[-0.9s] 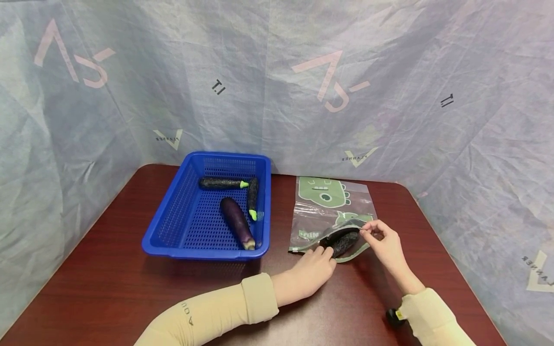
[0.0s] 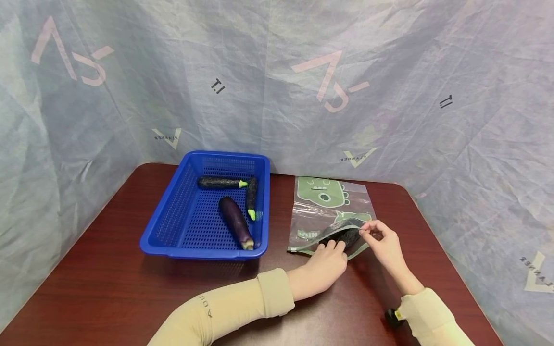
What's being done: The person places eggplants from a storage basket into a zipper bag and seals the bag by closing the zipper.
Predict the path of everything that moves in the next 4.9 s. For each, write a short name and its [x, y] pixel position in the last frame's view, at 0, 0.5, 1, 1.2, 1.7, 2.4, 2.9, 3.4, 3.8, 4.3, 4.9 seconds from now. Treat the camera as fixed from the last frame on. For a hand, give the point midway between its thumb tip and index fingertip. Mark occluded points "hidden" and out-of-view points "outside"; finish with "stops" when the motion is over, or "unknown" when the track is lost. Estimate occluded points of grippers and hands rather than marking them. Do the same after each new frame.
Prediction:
left hand: [340, 263] [344, 257] [347, 254] [348, 254] [348, 255] [347, 254] [343, 252] [337, 235] [332, 226] [321, 210] [298, 189]

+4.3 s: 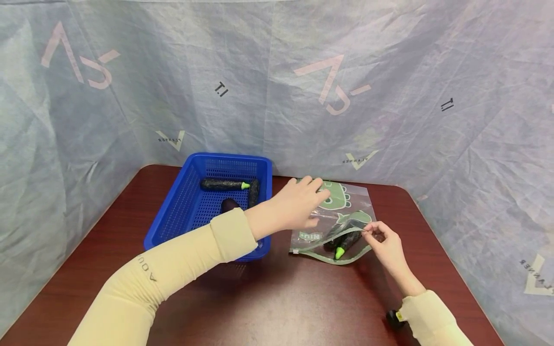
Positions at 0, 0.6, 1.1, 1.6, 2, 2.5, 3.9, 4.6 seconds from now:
left hand: [323, 211] [300, 191] [276, 183] [255, 179] [247, 176] [240, 174] [229, 184] [227, 185]

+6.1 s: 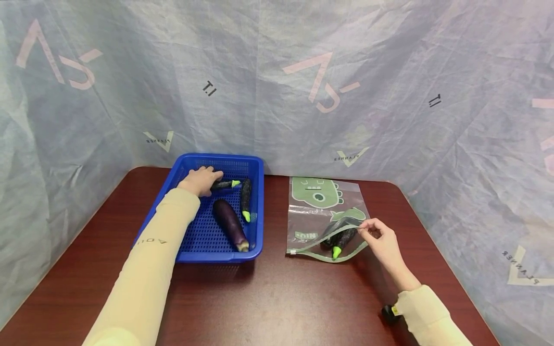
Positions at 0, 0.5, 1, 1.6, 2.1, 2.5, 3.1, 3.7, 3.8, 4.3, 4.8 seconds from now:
slim dark eggplant with bright green stem: [216, 185] [217, 180] [214, 181] [216, 179] [217, 180] [220, 179] [221, 181] [225, 185] [227, 187] [235, 190] [247, 197]
left hand: [217, 186] [218, 182] [215, 183] [216, 181] [218, 181] [219, 181] [220, 184] [225, 189] [226, 190] [233, 192] [242, 198]

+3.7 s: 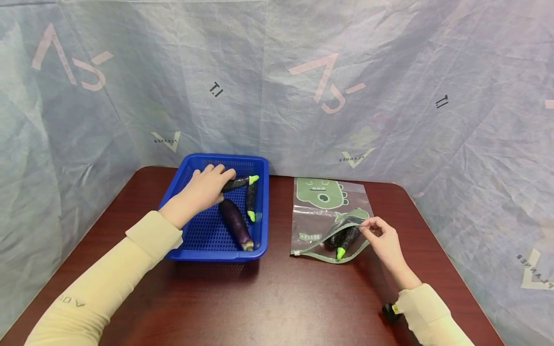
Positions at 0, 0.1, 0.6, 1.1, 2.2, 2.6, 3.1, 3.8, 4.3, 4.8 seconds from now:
slim dark eggplant with bright green stem: [230, 185] [233, 186] [240, 190] [252, 197] [289, 223] [297, 232] [308, 238] [317, 248] [320, 253] [323, 255]
left hand: [230, 188] [231, 189] [238, 191] [247, 197] [281, 221] [292, 229] [307, 237] [323, 253] [330, 258] [334, 261]

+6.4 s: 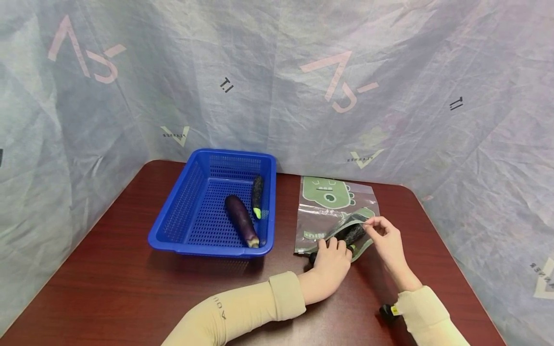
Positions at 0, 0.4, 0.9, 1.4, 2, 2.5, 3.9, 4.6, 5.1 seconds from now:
slim dark eggplant with bright green stem: [354, 235] [354, 235] [354, 235] [354, 235] [354, 235] [354, 235] [355, 229] [357, 224] [358, 223]
slim dark eggplant with bright green stem: [332, 254] [334, 253] [335, 255] [337, 256] [337, 258] [337, 257] [343, 251] [346, 248] [347, 247]
left hand: [347, 257] [348, 255] [341, 258] [333, 266] [335, 271] [337, 268] [349, 261] stops

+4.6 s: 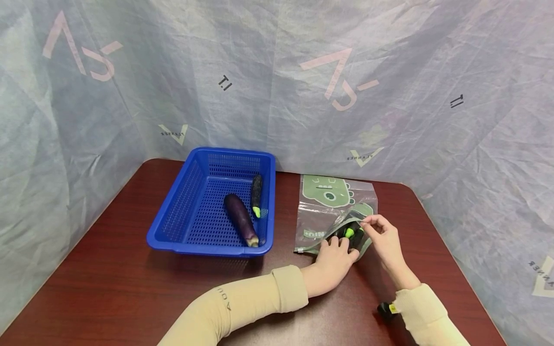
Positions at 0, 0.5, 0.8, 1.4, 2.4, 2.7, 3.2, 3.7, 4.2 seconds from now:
left hand: [352, 258] [351, 258] [348, 259] [348, 259] [357, 252] stops

